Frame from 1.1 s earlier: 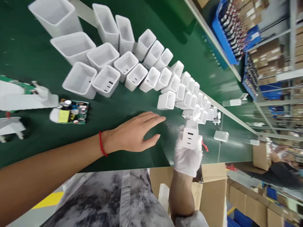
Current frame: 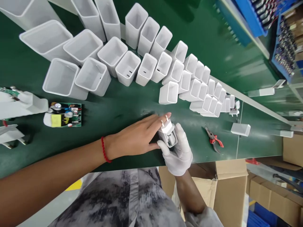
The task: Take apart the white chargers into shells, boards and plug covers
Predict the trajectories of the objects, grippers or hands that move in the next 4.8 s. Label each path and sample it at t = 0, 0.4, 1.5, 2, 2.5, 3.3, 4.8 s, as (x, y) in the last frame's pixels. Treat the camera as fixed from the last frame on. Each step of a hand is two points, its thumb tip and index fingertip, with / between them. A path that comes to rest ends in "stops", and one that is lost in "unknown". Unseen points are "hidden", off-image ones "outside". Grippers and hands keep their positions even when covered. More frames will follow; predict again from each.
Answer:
white charger with plug cover: (168, 134) (164, 139) (166, 130) (181, 132) (194, 133) (188, 129) (233, 90)
left hand: (162, 145)/(174, 117) (161, 140)/(176, 118) (167, 123)/(171, 115) (155, 110)/(157, 112) (154, 114)/(156, 117) (155, 116)/(158, 115) (148, 109)/(156, 97)
right hand: (161, 143)/(183, 132) (158, 146)/(180, 133) (159, 140)/(176, 129) unknown

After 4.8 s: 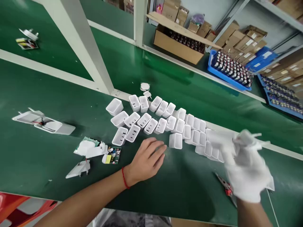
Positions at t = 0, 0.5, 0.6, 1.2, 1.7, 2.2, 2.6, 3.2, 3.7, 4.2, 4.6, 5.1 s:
white charger with plug cover: (225, 141) (202, 104) (201, 103) (211, 136) stops
white charger shell: (161, 126) (160, 131) (161, 131) (165, 156) (173, 166) stops
circuit board with white pad and plug cover: (145, 88) (145, 88) (145, 88) (160, 85) (227, 181) (185, 178) (184, 170) (177, 171) (176, 169) (172, 165) (171, 163) (171, 162)
left hand: (163, 154)/(168, 147) (155, 144)/(162, 135) (155, 143)/(162, 135) (164, 167)/(163, 167) (171, 174)/(179, 165) (172, 180)/(176, 158) (173, 184)/(169, 167) (169, 175)/(177, 159) (168, 172)/(175, 158) stops
right hand: (224, 136)/(232, 130) (202, 101)/(211, 99) (199, 96)/(209, 95) (166, 94)/(171, 93) (232, 185)/(212, 150) (185, 184)/(189, 167) (192, 179)/(195, 162) (183, 182)/(188, 165) (180, 176)/(186, 167) (178, 170)/(184, 166) (177, 170)/(182, 166) (180, 165)/(183, 168)

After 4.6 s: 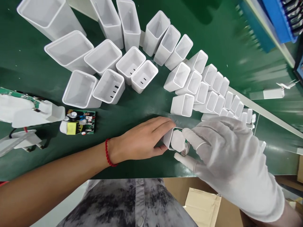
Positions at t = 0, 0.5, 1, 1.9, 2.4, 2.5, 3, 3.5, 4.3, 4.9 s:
white charger shell: (170, 138) (170, 138) (171, 138) (171, 138) (170, 139) (170, 139) (170, 139) (171, 139) (173, 138) (201, 156)
circuit board with white pad and plug cover: (178, 141) (177, 140) (178, 140) (178, 140) (178, 140) (178, 140) (178, 140) (178, 140) (177, 138) (217, 157)
right hand: (182, 144)/(190, 139) (187, 139)/(190, 142) (184, 142)/(191, 139) (186, 139)/(189, 141) (185, 142)/(189, 142) (183, 142)/(188, 142) (184, 140)/(189, 141) (186, 140)/(186, 139) unknown

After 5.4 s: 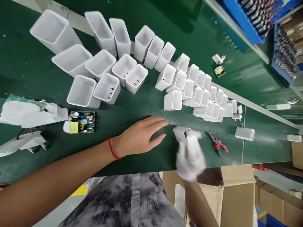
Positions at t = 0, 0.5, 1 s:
right hand: (183, 143)/(191, 138) (182, 142)/(194, 134) (182, 141)/(196, 133)

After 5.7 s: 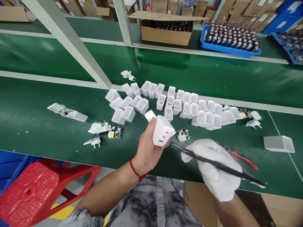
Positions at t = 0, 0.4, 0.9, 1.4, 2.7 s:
white charger shell: (162, 131) (167, 129) (169, 128) (170, 128) (169, 126)
black tweezers: (218, 165) (206, 178) (205, 175) (205, 156) (201, 177)
left hand: (157, 116)/(164, 124) (158, 116)/(168, 122) (159, 116)/(169, 120) (159, 116)/(169, 118) (160, 118)/(164, 122)
right hand: (198, 163)/(192, 152) (186, 163)/(184, 153) (185, 162)/(191, 152) (192, 153)/(195, 145) (188, 170)/(191, 163)

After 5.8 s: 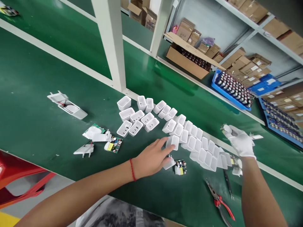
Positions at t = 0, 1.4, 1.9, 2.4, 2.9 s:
white charger shell: (172, 143) (153, 162) stops
circuit board with white pad and plug cover: hidden (161, 166) (157, 161) (156, 158) (155, 158)
left hand: (169, 158)/(174, 148) (153, 170)/(159, 154) (152, 167)/(159, 153) stops

